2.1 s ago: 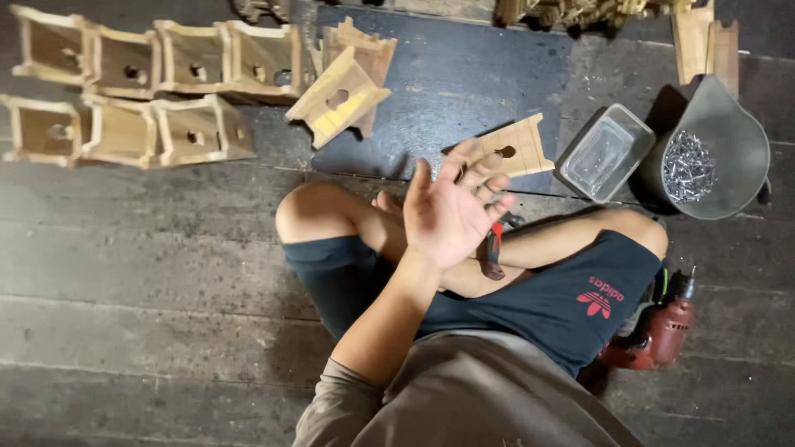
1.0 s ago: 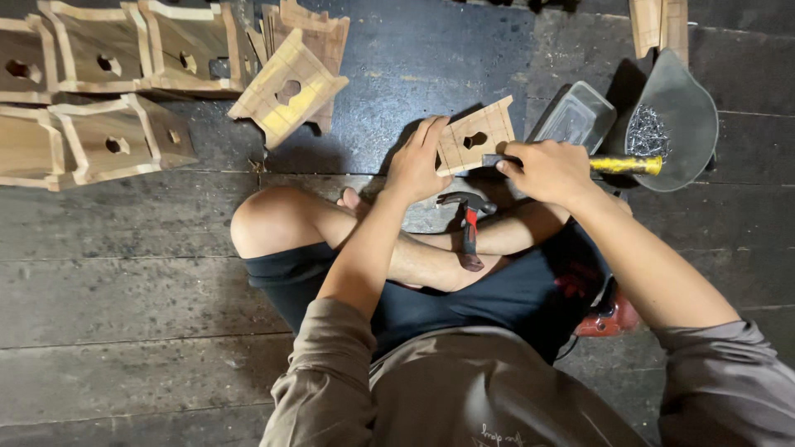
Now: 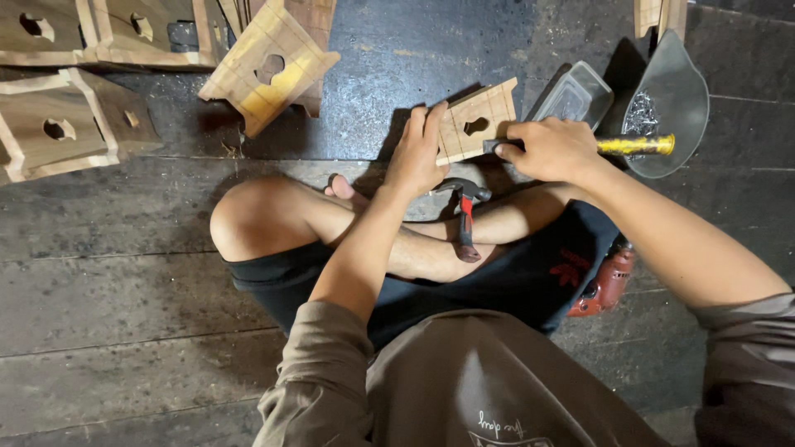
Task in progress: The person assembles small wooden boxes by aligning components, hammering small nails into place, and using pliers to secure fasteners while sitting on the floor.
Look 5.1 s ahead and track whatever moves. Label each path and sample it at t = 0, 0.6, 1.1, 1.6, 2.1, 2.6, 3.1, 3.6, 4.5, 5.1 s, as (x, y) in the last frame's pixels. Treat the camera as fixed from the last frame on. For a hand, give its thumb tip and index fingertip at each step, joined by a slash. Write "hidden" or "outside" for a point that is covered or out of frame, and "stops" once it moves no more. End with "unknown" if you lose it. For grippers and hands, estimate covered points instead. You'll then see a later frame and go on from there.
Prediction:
yellow-handled pry tool: (594, 147) (592, 138) (589, 156) (590, 148) (598, 135) (589, 154) (590, 153) (594, 118) (590, 138) (585, 97)

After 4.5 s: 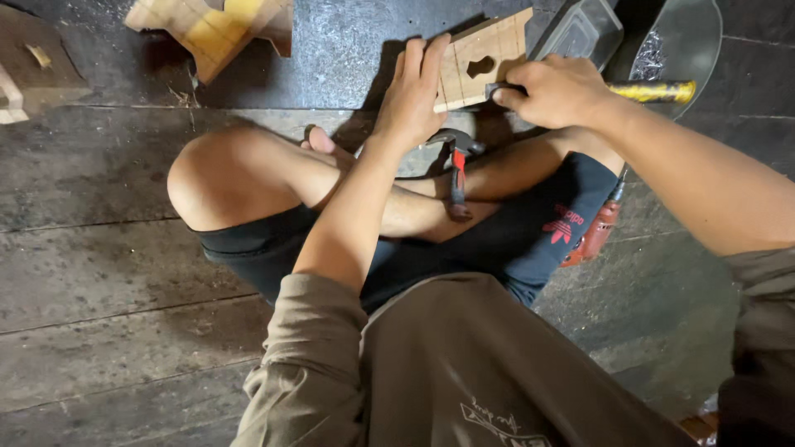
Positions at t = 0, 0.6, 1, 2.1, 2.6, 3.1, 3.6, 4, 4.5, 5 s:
yellow-handled pry tool: (602, 92) (607, 38) (623, 100) (628, 96) (631, 86) (616, 95) (594, 31) (602, 74) (606, 82) (604, 82)
right hand: (493, 95)/(510, 94) (494, 99)/(511, 87) (499, 101)/(502, 81) (496, 97)/(504, 95) (515, 105)/(508, 93) (494, 98)/(522, 103) (497, 102)/(511, 93) (503, 96)/(515, 80) (497, 99)/(514, 93) (520, 104)/(511, 97)

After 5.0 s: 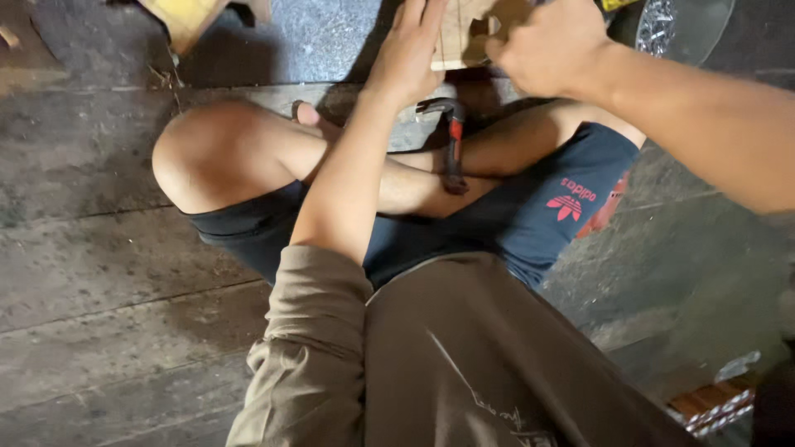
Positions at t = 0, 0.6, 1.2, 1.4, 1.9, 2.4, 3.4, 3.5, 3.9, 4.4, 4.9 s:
yellow-handled pry tool: (609, 5) outside outside outside outside (588, 23) (599, 253) (615, 268) (615, 268) hidden hidden
green and black pliers: hidden hidden hidden hidden hidden hidden (617, 143) (617, 143) (614, 127) (636, 168) (509, 109)
left hand: (429, 66)/outside (459, 77)/outside (453, 72)/outside (451, 71)/outside (453, 80)/outside (451, 75)/outside (465, 73)/(470, 61) (462, 65)/(473, 45) (460, 72)/(460, 31) (460, 80)/(446, 28) (455, 80)/(440, 27)
right hand: (518, 60)/(508, 53) (491, 57)/(508, 45) (512, 57)/(501, 33) (495, 57)/(502, 36) (490, 62)/(511, 53) (502, 70)/(503, 50) (573, 197)/(584, 182) (599, 185)/(612, 176) (595, 156)/(618, 138) (635, 161)/(647, 158) (510, 161)/(522, 129)

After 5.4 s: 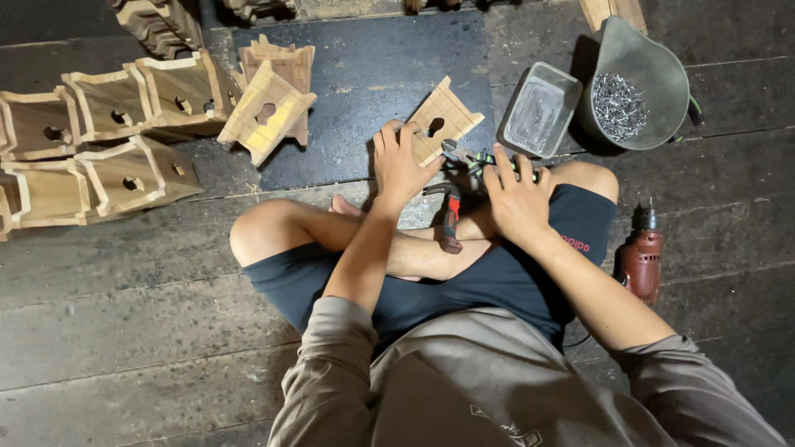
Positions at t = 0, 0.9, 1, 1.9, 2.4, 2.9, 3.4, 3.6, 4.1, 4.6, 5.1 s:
green and black pliers: (479, 163) (475, 143) (478, 144) (472, 138) (473, 137) (473, 144) (455, 132) (456, 128) (470, 131) (456, 144) (487, 132)
left hand: (439, 163)/(417, 130) (442, 158)/(413, 107) (441, 156)/(412, 107) (441, 156)/(415, 106) (444, 154)/(414, 103) (445, 153)/(420, 99) (443, 154)/(417, 100) (444, 153)/(416, 99) (444, 152)/(416, 98) (448, 147)/(419, 95) (449, 147)/(419, 96)
right hand: (495, 185)/(490, 170) (498, 184)/(499, 165) (507, 182)/(504, 162) (504, 157)/(507, 157) (510, 168)/(510, 164) (511, 183)/(509, 175) (502, 177)/(506, 164) (499, 166)/(504, 162) (504, 188)/(503, 167) (482, 197)/(483, 180) (485, 188)/(486, 178)

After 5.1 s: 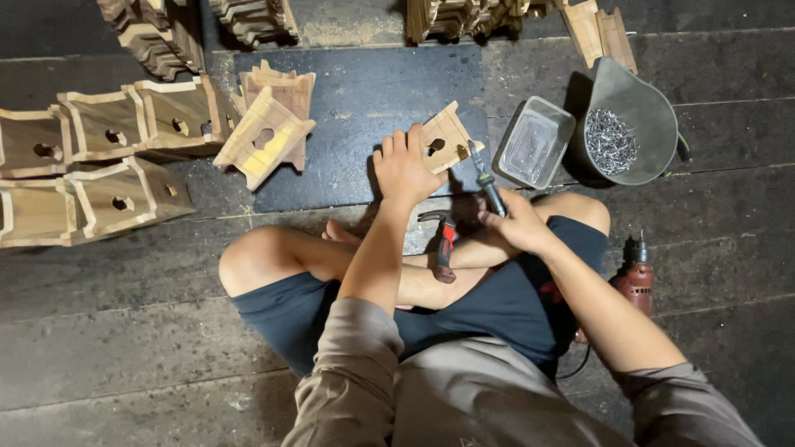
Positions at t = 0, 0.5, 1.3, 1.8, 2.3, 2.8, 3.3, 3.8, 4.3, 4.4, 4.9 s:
green and black pliers: (488, 186) (522, 211) stops
red and black claw hammer: (447, 241) (447, 241) (447, 241) (447, 241) (447, 241) (447, 241) (443, 243) (496, 214) (481, 175) (475, 182) (487, 191)
left hand: (446, 176)/(417, 126) (447, 174)/(416, 126) (445, 175)/(416, 126) (447, 177)/(417, 127) (434, 173)/(418, 128) (435, 161)/(419, 126) (445, 179)/(429, 139) (442, 168)/(441, 164) (439, 168)/(438, 164) (439, 169)/(438, 166) (444, 175)/(433, 154)
right hand: (481, 218)/(482, 208) (508, 178)/(514, 181) (525, 137)/(529, 136) (464, 161)/(454, 159) (451, 166)/(444, 156) (441, 163)/(437, 163) (428, 253)/(439, 240) (493, 226)/(494, 185) (476, 191)/(478, 171) (475, 193)/(476, 174) (480, 216)/(490, 185)

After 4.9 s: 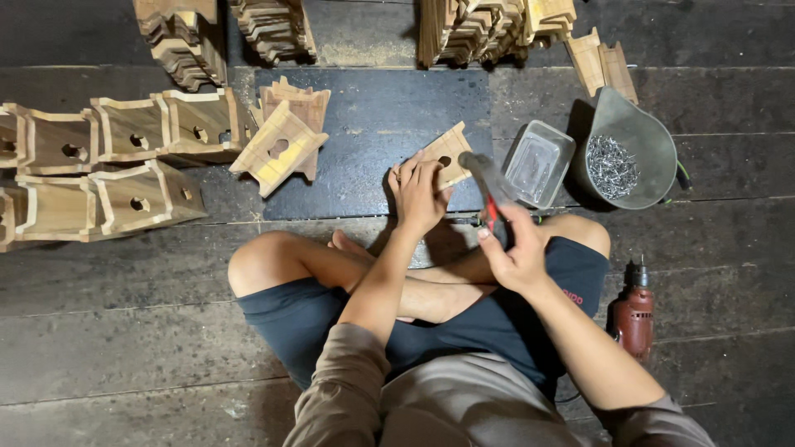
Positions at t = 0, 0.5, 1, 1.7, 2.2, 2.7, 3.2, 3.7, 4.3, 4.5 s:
small wooden box with keyhole cutout: (445, 158) (446, 159) (447, 159) (449, 164) (445, 164) (445, 156) (441, 158) (443, 164) (433, 178) (433, 177)
red and black claw hammer: (491, 207) (473, 204) (478, 201) (479, 205) (485, 209) (484, 197) (491, 209) (484, 216) (469, 245) (469, 245)
left hand: (450, 191)/(440, 170) (446, 193)/(438, 168) (446, 194)/(438, 168) (447, 193)/(438, 168) (447, 194)/(438, 169) (445, 193)/(438, 168) (447, 194)/(438, 167) (446, 192)/(438, 165) (436, 204)/(408, 171) (437, 203)/(408, 172)
right hand: (483, 230)/(494, 200) (476, 225)/(482, 201) (476, 225)/(481, 194) (476, 225)/(481, 196) (482, 228)/(488, 203) (483, 222)/(488, 196) (483, 227)/(488, 209) (481, 228)/(486, 206) (496, 215)/(502, 211) (519, 175)/(524, 157)

